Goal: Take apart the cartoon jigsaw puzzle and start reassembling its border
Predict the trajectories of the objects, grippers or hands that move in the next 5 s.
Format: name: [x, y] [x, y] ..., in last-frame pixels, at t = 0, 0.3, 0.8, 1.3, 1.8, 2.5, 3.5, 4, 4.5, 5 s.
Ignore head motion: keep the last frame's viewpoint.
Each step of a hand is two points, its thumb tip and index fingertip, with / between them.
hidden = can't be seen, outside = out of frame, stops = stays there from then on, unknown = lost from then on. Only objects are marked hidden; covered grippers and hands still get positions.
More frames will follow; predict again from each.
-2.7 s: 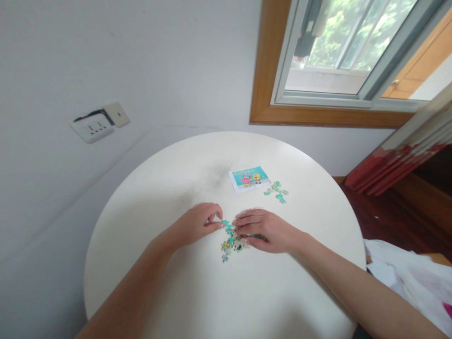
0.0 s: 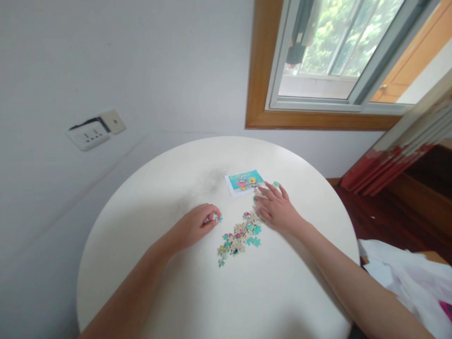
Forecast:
left hand: [217, 221]/[219, 218] [217, 221]/[219, 218] [222, 237]/[220, 222] [221, 238]/[220, 222] [220, 227]/[218, 223] [223, 228]/[223, 221] [221, 227]/[222, 221] [222, 225]/[223, 220] [221, 227]/[224, 226] [225, 243]/[227, 234]
right hand: [260, 208]/[255, 200] [272, 201]/[267, 193] [245, 239]/[233, 236] [245, 240]/[235, 236] [230, 239]/[222, 225] [253, 217]/[246, 210] [258, 215]/[246, 206] [236, 221]/[229, 216] [262, 213]/[250, 209] [255, 221]/[253, 221]

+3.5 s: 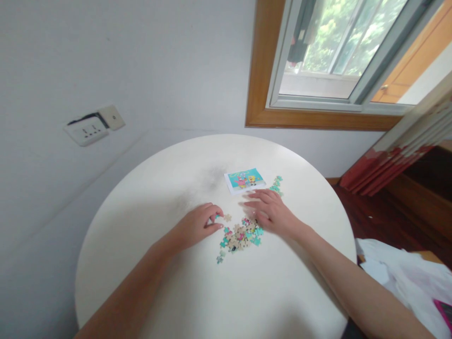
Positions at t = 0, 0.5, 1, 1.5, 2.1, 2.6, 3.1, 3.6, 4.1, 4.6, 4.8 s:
yellow and green puzzle piece: hidden hidden hidden hidden [239, 228] [240, 222] [248, 214] [275, 188] [270, 191] stops
left hand: [220, 225]/[221, 219] [221, 223]/[222, 218] [219, 225]/[222, 224] [224, 241]/[226, 232] [221, 227]/[221, 226] [221, 227]/[222, 226] [222, 227]/[222, 227] [222, 227]/[221, 226] [221, 228]/[220, 226] [219, 217]/[217, 224] [217, 217]/[216, 224]
right hand: [256, 213]/[244, 204] [235, 219]/[228, 214] [260, 211]/[249, 207] [254, 219]/[251, 219] [244, 238]/[240, 237] [243, 225]/[242, 227] [249, 211]/[247, 215] [277, 186]/[277, 185] [250, 215]/[244, 212] stops

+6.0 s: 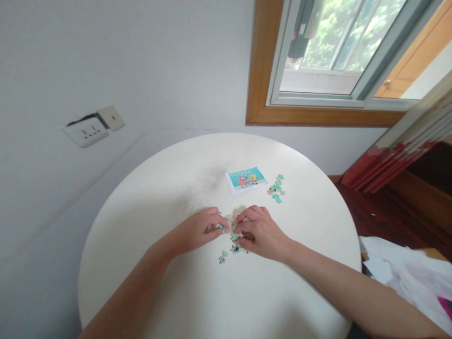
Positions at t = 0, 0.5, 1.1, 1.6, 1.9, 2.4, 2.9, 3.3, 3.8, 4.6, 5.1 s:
green patterned puzzle piece: [222, 260] [222, 260] [222, 260] [222, 260] [222, 260] [222, 260] [222, 260] [222, 260] [222, 260] [223, 237] [225, 218]
left hand: [222, 230]/[225, 233] [222, 227]/[222, 231] [223, 226]/[223, 230] [224, 242]/[228, 236] [225, 238]/[227, 233] [225, 239]/[228, 234] [226, 236]/[228, 238] [226, 234]/[228, 233] [227, 232]/[228, 233] [219, 241]/[223, 234] [217, 220]/[221, 223]
right hand: [237, 243]/[235, 236] [249, 212]/[246, 212] [280, 190]/[275, 190] [243, 235]/[238, 230] [238, 240]/[234, 235] [241, 238]/[236, 234] [236, 238]/[234, 235] [267, 191]/[267, 193] [277, 188]/[275, 189] [239, 258]/[236, 245] [239, 247]/[235, 243]

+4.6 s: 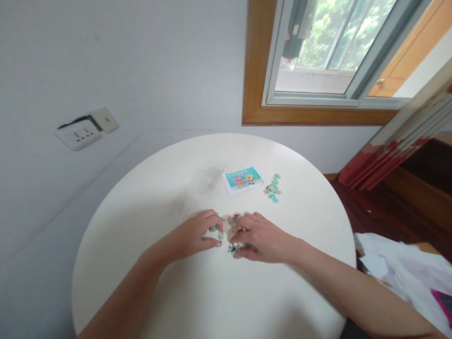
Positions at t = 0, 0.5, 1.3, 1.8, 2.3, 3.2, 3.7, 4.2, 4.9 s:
green patterned puzzle piece: [220, 237] [221, 218] [222, 217] [222, 217] [222, 217] [222, 217] [222, 217] [222, 217] hidden
teal and black puzzle piece: [232, 249] [228, 245] [228, 240] [243, 208] [279, 181] hidden hidden hidden hidden
left hand: [216, 242]/[220, 234] [214, 221]/[218, 223] [217, 232]/[217, 223] [217, 228]/[216, 227] [217, 228]/[216, 227] [214, 214]/[215, 219] [213, 226]/[215, 222] [212, 228]/[214, 223] [230, 227]/[238, 227]
right hand: [236, 259]/[233, 246] [236, 247]/[232, 244] [232, 244]/[229, 237] [245, 211]/[242, 208] [280, 179]/[277, 180] [238, 208]/[236, 208] [286, 182]/[284, 186] [260, 203]/[254, 206] [255, 233]/[249, 236]

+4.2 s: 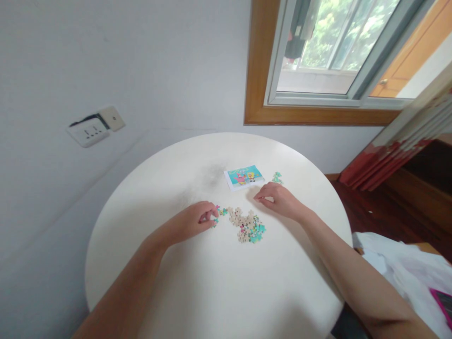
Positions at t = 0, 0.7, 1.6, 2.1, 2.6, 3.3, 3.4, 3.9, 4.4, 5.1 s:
left hand: [214, 222]/[216, 218] [232, 221]/[239, 221] [229, 215]/[236, 212] [229, 214]/[235, 213] [229, 216]/[236, 215] [233, 220]/[240, 220] [233, 219]/[239, 220] [232, 217]/[237, 218] [229, 218]/[236, 216] [229, 225]/[241, 221]
right hand: [260, 199]/[255, 202] [256, 228]/[250, 230] [279, 183]/[274, 184] [261, 198]/[254, 198] [253, 225]/[248, 221] [252, 213]/[252, 216] [254, 208]/[253, 212] [283, 178]/[281, 181] [260, 205]/[253, 206] [258, 215]/[250, 217]

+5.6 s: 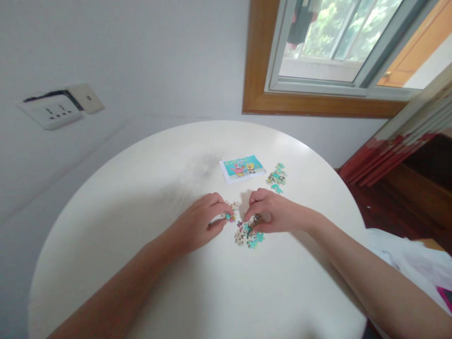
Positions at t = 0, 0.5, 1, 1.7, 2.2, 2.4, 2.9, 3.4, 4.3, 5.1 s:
left hand: [222, 220]/[232, 217] [217, 221]/[229, 218] [230, 229]/[236, 227] [236, 247]/[243, 234] [226, 229]/[231, 225] [226, 225]/[229, 223] [227, 223]/[230, 223] [227, 211]/[226, 216] [226, 209]/[225, 213] [223, 206]/[222, 210]
right hand: [254, 232]/[247, 225] [249, 230]/[242, 225] [253, 218]/[251, 211] [255, 237]/[248, 237] [257, 217]/[254, 224] [257, 217]/[252, 220] [259, 227]/[256, 229] [274, 178]/[274, 180] [243, 224]/[238, 218] [235, 217]/[232, 215]

